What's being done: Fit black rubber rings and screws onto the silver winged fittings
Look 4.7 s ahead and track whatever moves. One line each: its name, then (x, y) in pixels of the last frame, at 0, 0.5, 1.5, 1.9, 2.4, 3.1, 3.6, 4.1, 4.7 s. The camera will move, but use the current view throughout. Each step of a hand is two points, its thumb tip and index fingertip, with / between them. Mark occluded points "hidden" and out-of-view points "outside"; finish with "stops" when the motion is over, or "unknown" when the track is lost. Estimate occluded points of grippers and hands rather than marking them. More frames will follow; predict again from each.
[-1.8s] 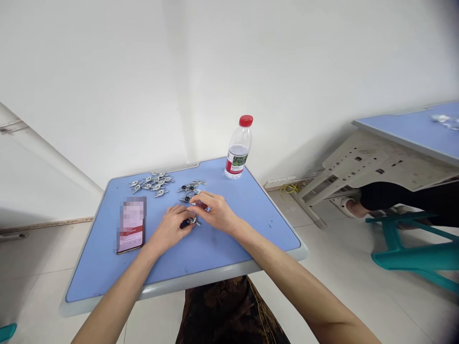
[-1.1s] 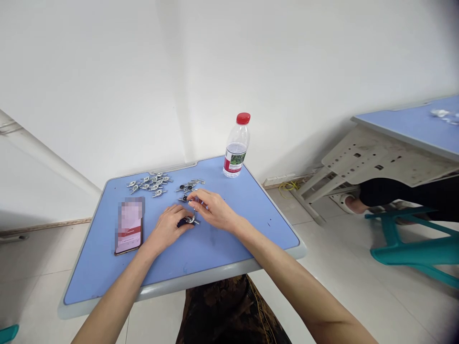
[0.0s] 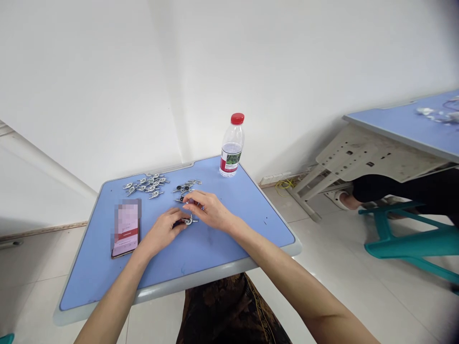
right hand: (186, 205)/(184, 205) (184, 206)/(179, 198) (187, 201)/(176, 195) (187, 203)/(178, 197) (180, 203)/(183, 201) (181, 204)/(182, 205) (188, 202)/(177, 193) (186, 204)/(181, 195) (184, 207)/(183, 202)

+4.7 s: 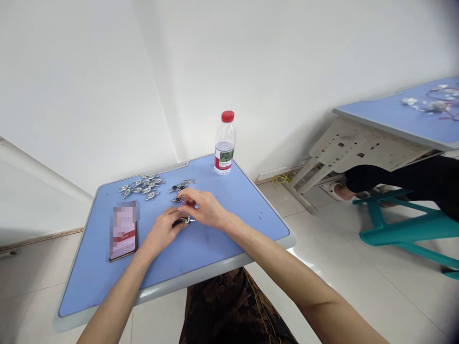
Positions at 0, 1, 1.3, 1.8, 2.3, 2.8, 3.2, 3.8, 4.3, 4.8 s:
right hand: (180, 207)/(179, 202) (183, 203)/(173, 199) (180, 203)/(181, 204) (185, 202)/(172, 199) (179, 204)/(178, 204) (191, 198)/(181, 192) (189, 201)/(179, 195) (182, 205)/(171, 204) (181, 205)/(177, 200) (183, 205)/(179, 204)

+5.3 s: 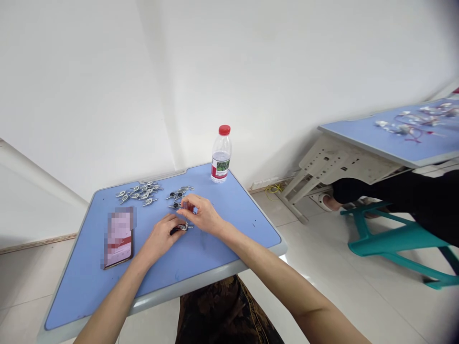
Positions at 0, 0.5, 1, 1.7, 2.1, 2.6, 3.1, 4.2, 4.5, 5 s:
right hand: (179, 211)/(182, 209) (182, 207)/(182, 205) (182, 210)/(181, 209) (182, 210)/(182, 211) (181, 212)/(178, 211) (183, 212)/(172, 206) (183, 210)/(175, 211) (180, 206)/(177, 208) (181, 210)/(175, 206) (179, 212)/(172, 209)

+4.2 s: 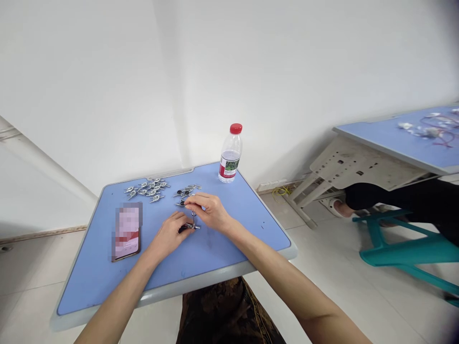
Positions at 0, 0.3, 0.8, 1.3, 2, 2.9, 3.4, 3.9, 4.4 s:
right hand: (188, 204)/(184, 206) (189, 208)/(182, 204) (187, 210)/(180, 207) (188, 209)/(184, 207) (189, 208)/(191, 207) (189, 209)/(191, 210) (191, 207)/(188, 209) (186, 208)/(194, 215) (199, 193)/(198, 201)

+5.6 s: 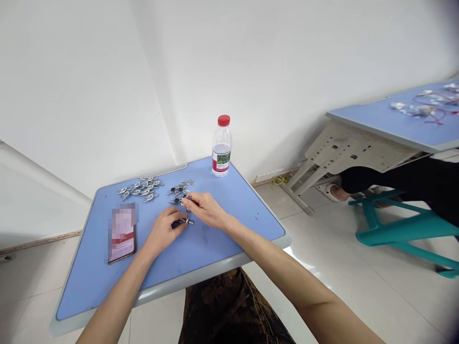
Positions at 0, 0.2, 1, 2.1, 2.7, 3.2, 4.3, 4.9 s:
right hand: (183, 200)/(189, 210) (183, 200)/(188, 210) (185, 204)/(180, 203) (187, 204)/(175, 200) (191, 203)/(184, 203) (189, 205)/(197, 211) (187, 211)/(194, 213) (191, 206)/(191, 208)

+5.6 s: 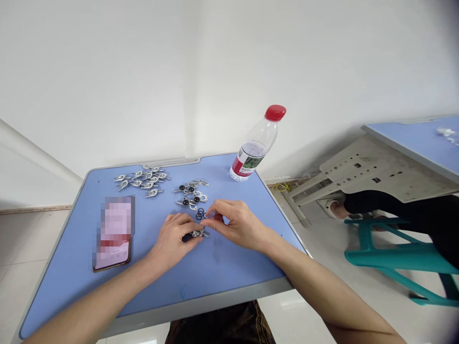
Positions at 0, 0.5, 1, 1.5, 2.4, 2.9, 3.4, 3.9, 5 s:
right hand: (204, 219)/(211, 220) (203, 225)/(200, 226) (202, 223)/(199, 227) (196, 228)/(197, 230) (203, 222)/(185, 218) (203, 223)/(184, 217) (211, 218)/(198, 215) (209, 221)/(196, 218) (207, 221)/(196, 215)

